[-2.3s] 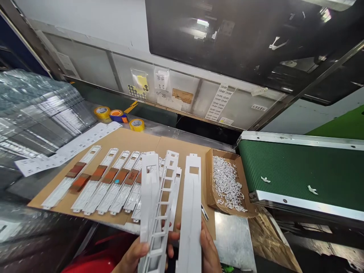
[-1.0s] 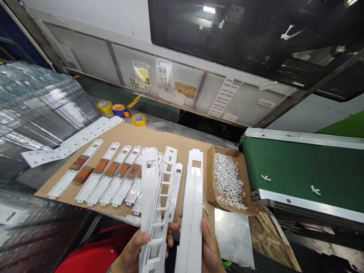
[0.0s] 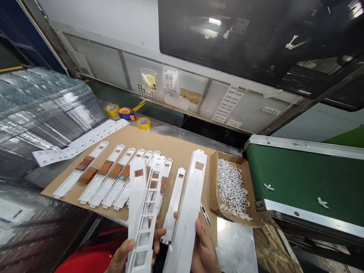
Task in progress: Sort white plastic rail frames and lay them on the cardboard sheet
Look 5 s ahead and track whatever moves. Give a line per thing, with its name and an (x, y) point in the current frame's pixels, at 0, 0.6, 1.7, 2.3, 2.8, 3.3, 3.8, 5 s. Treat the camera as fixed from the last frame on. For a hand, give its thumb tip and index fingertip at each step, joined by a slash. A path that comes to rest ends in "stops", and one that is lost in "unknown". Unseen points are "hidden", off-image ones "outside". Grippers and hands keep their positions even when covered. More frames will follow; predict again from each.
white plastic rail with square hole: (136, 209) (139, 209) hidden (169, 205) (164, 204) stops
white plastic rail with square hole: (189, 212) (183, 211) (213, 220) (208, 213) (200, 208) (189, 210) stops
white ladder-like plastic frame: (148, 215) (152, 211) hidden (179, 199) stops
right hand: (196, 218)/(187, 210) (191, 214)/(187, 203) (221, 221)/(217, 212) (215, 223)/(210, 214) (207, 219)/(203, 208) (197, 219)/(194, 209) (197, 221)/(192, 210) (196, 219)/(193, 205)

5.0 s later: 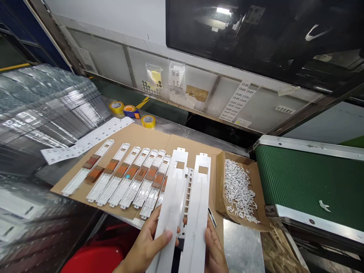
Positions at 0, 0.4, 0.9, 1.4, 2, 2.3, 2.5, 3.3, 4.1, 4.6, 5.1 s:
white plastic rail with square hole: (171, 211) (170, 212) (171, 212) (170, 213) (169, 214) (169, 215) (168, 216) (166, 221) stops
white plastic rail with square hole: (197, 214) (197, 214) (198, 214) (198, 215) (195, 216) (195, 217) (195, 218) (195, 221) stops
left hand: (174, 229)/(172, 209) (173, 231)/(171, 210) (172, 231)/(171, 212) (172, 234)/(171, 213) (171, 235)/(173, 215) (171, 233)/(172, 214) (171, 233)/(172, 215) (170, 233)/(171, 216) (168, 238)/(169, 221) stops
right hand: (206, 227)/(202, 210) (205, 228)/(203, 213) (206, 230)/(201, 212) (205, 230)/(201, 214) (204, 228)/(198, 216) (205, 227)/(198, 214) (204, 225)/(197, 211) (203, 227)/(196, 213) (202, 231)/(195, 218) (200, 230)/(193, 219) (199, 230)/(192, 219)

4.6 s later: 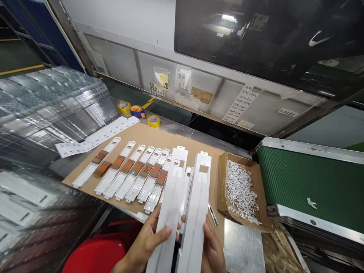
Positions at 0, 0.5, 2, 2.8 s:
white plastic rail with square hole: (170, 210) (170, 210) (159, 197) (167, 186)
white plastic rail with square hole: (197, 212) (196, 213) (164, 199) (172, 189)
left hand: (173, 225)/(174, 210) (173, 224)/(174, 210) (167, 200)/(158, 190) (172, 196)/(169, 190)
right hand: (203, 221)/(196, 211) (202, 221)/(196, 212) (197, 217)/(203, 212) (188, 209)/(190, 204)

